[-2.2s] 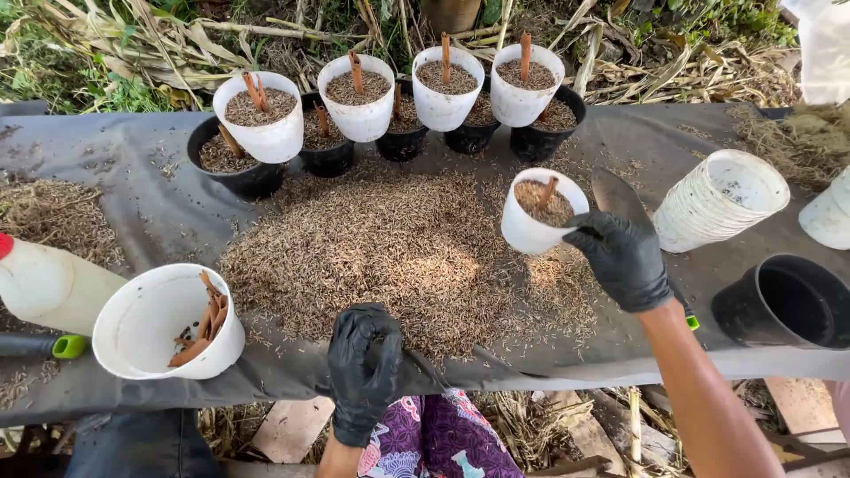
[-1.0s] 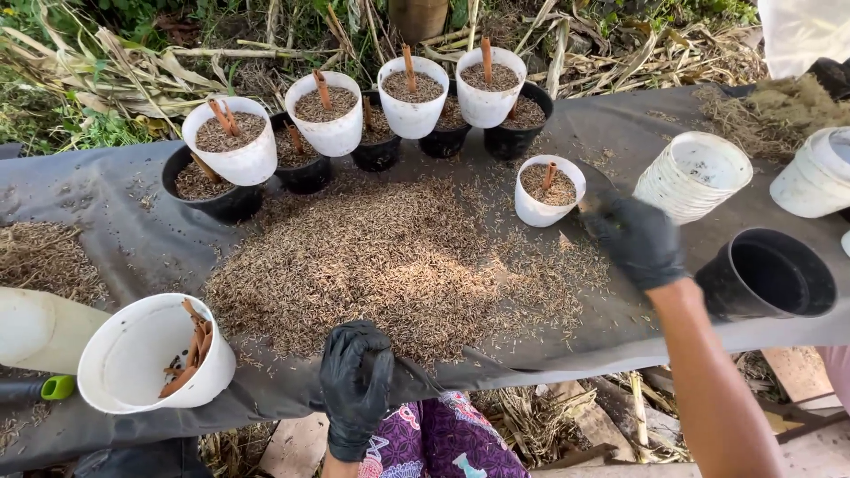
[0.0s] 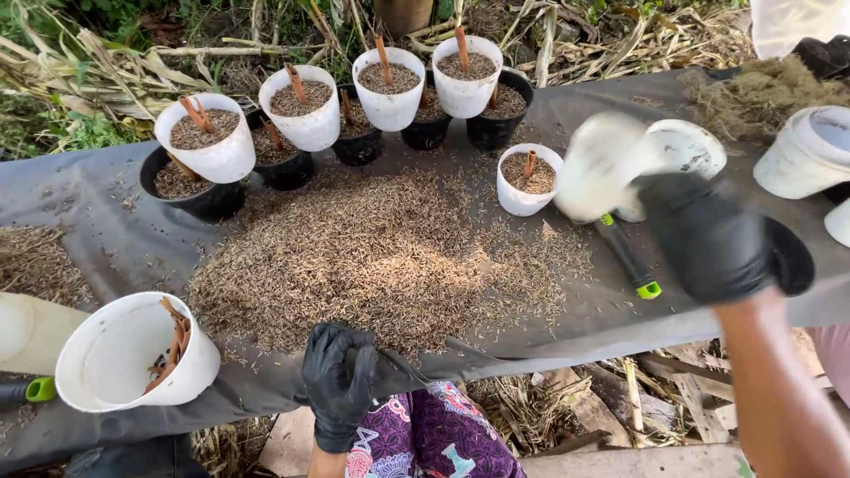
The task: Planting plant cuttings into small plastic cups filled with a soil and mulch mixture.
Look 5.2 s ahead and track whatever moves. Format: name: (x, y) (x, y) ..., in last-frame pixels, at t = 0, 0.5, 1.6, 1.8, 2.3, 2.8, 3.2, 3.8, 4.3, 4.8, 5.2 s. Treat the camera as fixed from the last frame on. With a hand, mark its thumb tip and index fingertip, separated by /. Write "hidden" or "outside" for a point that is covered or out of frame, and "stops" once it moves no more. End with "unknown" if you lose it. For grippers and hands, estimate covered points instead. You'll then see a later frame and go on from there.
small off-white plastic cup: (602, 167) (501, 208) (467, 201) (467, 201) (467, 201) (467, 201) (467, 201) (467, 201) (467, 201) (476, 195) (413, 177)
garden trowel with green and grey handle: (608, 223) (608, 223) (601, 216) (604, 220) (641, 313) (499, 284) (473, 281) (482, 268) (512, 271) (566, 271) (566, 271)
left hand: (369, 352)/(361, 351) (367, 347)/(360, 339) (359, 348)/(358, 335) (366, 342)/(358, 336) (391, 330)/(359, 293) (395, 288)/(385, 247) (419, 266)/(400, 225) (450, 270)/(435, 230) (446, 247)/(426, 197) (501, 221)/(458, 144) (442, 198)/(386, 131)
right hand: (640, 190)/(667, 184) (525, 234)/(522, 220) (606, 258)/(618, 227) (616, 261)/(623, 223) (705, 373)/(681, 315) (541, 307)/(523, 278) (506, 311)/(494, 273) (511, 284)/(508, 263) (545, 289)/(543, 270) (596, 284)/(598, 265) (606, 286)/(593, 257)

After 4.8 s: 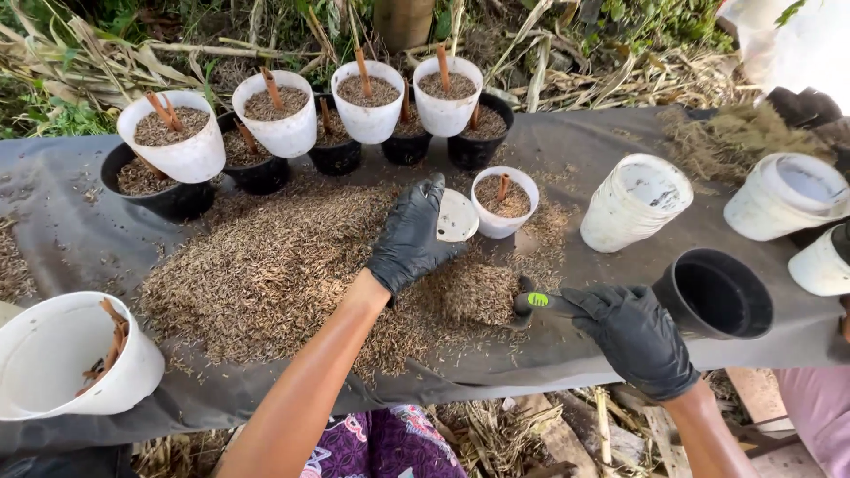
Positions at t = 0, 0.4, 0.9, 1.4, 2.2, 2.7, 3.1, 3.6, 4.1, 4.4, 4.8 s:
small off-white plastic cup: (452, 216) (383, 196) (376, 256) (419, 277) (424, 283) (397, 263) (375, 248) (328, 256) (320, 264) (362, 275) (367, 274)
garden trowel with green and grey handle: (537, 300) (536, 301) (557, 285) (532, 256) (470, 239) (590, 270) (534, 295) (480, 290) (449, 290) (474, 294) (534, 264)
left hand: (475, 245)/(437, 164) (411, 220)/(357, 148) (407, 284)/(334, 209) (448, 306)/(378, 233) (449, 309)/(379, 239) (425, 292)/(350, 228) (404, 278)/(331, 214) (356, 285)/(278, 219) (349, 291)/(269, 224) (388, 310)/(326, 235) (393, 301)/(329, 235)
right hand: (565, 316)/(568, 297) (574, 319)/(563, 289) (591, 309)/(584, 281) (579, 264)/(557, 233) (514, 201)/(489, 215) (639, 310)/(624, 284) (551, 323)/(559, 305) (509, 310)/(511, 289) (472, 301)/(475, 283) (501, 307)/(497, 287) (572, 289)/(556, 256)

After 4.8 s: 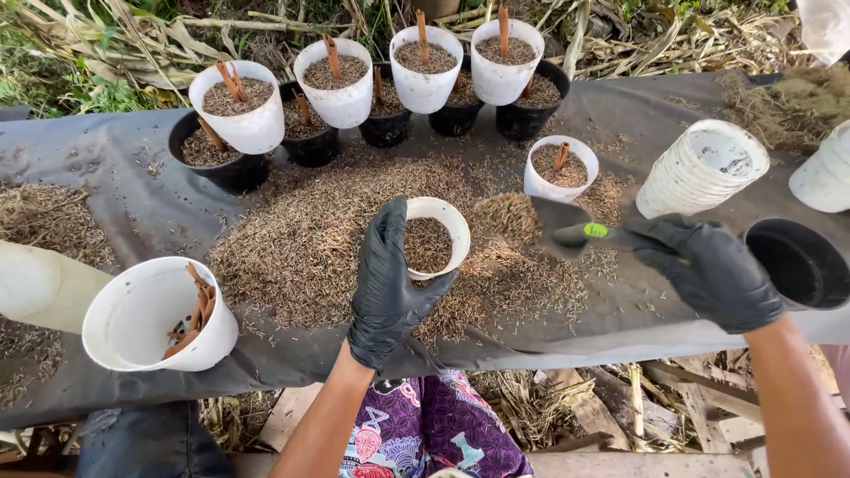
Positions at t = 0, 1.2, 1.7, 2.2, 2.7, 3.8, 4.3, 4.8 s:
small off-white plastic cup: (430, 239) (405, 219) (400, 224) (447, 231) (447, 235) (494, 200) (491, 206) (489, 205)
garden trowel with green and grey handle: (594, 231) (528, 233) (545, 252) (565, 211) (601, 243) (618, 284) (619, 281) (606, 288)
left hand: (456, 266)/(399, 199) (435, 250)/(364, 183) (427, 254)/(362, 187) (471, 256)/(410, 182) (470, 266)/(414, 190) (511, 227)/(483, 174) (507, 252)/(487, 208) (500, 253)/(481, 209)
right hand: (635, 256)/(618, 222) (560, 257)/(570, 245) (584, 271)/(577, 252) (612, 225)/(607, 201) (643, 275)/(644, 251) (648, 316)/(647, 283) (637, 307)/(638, 270) (530, 267)/(529, 226)

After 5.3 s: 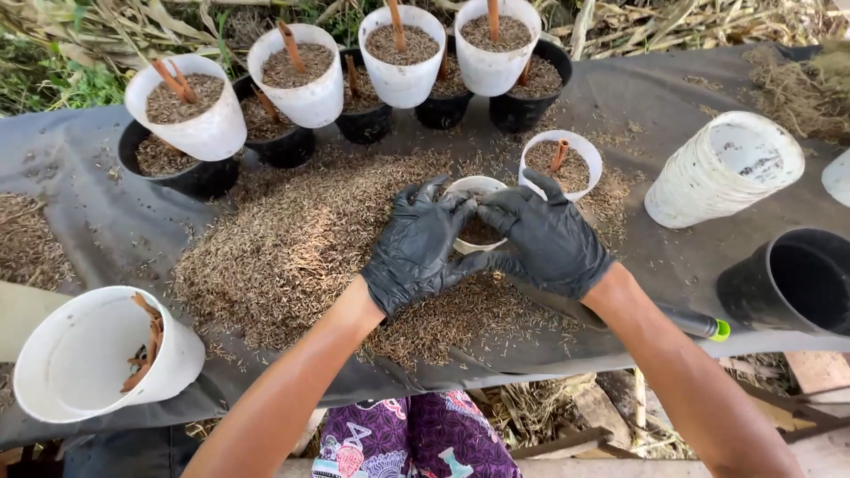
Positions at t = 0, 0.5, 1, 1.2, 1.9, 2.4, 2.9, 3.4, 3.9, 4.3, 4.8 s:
left hand: (488, 235)/(474, 203) (483, 238)/(480, 210) (477, 244)/(485, 218) (474, 230)/(489, 208) (455, 238)/(487, 224) (437, 214)/(477, 206) (486, 265)/(490, 206) (476, 253)/(466, 228) (414, 282)/(409, 234) (172, 317)/(156, 323) (194, 309)/(176, 332)
right hand: (476, 271)/(481, 211) (485, 279)/(482, 224) (491, 272)/(492, 226) (483, 264)/(477, 217) (476, 269)/(473, 215) (471, 270)/(468, 207) (483, 273)/(486, 224) (483, 263)/(486, 226) (493, 252)/(484, 236) (510, 276)/(506, 247) (537, 319)/(539, 296)

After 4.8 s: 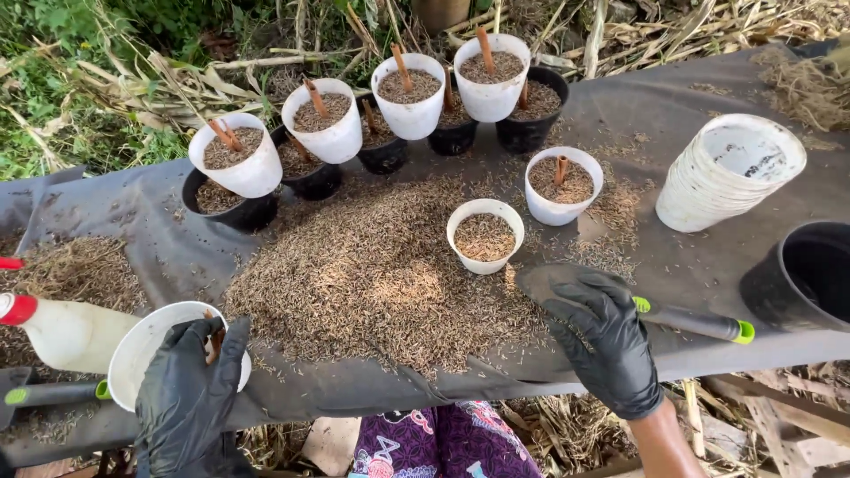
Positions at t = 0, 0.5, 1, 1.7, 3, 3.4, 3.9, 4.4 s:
orange-brown stick cutting: (215, 335) (129, 335) (410, 290) (536, 196) (506, 212) (507, 215) (503, 219) (499, 219)
left hand: (242, 317)/(228, 341) (108, 328)/(88, 334) (404, 293)/(407, 277) (470, 273)/(449, 225) (520, 255)/(484, 195) (507, 248)/(478, 196) (518, 257)/(482, 198) (516, 258)/(483, 197)
right hand: (551, 321)/(549, 297) (561, 305)/(570, 287) (550, 308)/(553, 284) (512, 208)/(515, 203) (487, 216)/(493, 210) (489, 218)/(491, 210) (488, 227)/(496, 218) (479, 231)/(480, 225)

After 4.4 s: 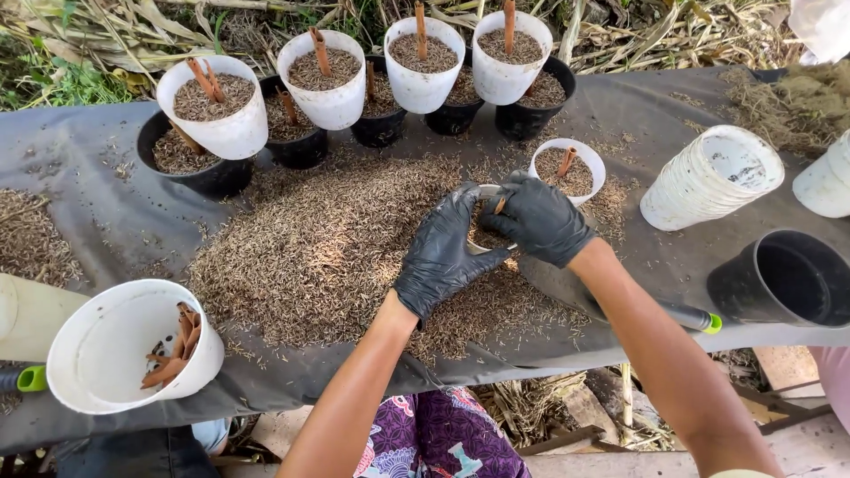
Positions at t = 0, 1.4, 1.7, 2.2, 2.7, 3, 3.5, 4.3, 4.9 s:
left hand: (523, 249)/(495, 185) (513, 250)/(477, 201) (497, 264)/(477, 228) (506, 252)/(501, 212) (485, 272)/(487, 220) (447, 279)/(482, 236) (407, 244)/(453, 204) (441, 302)/(485, 252) (488, 321)/(524, 263)
right hand: (479, 219)/(479, 212) (507, 236)/(517, 209) (504, 277)/(506, 236) (499, 268)/(496, 221) (501, 279)/(502, 232) (497, 286)/(498, 238) (495, 271)/(501, 223) (505, 280)/(514, 235) (496, 283)/(505, 237)

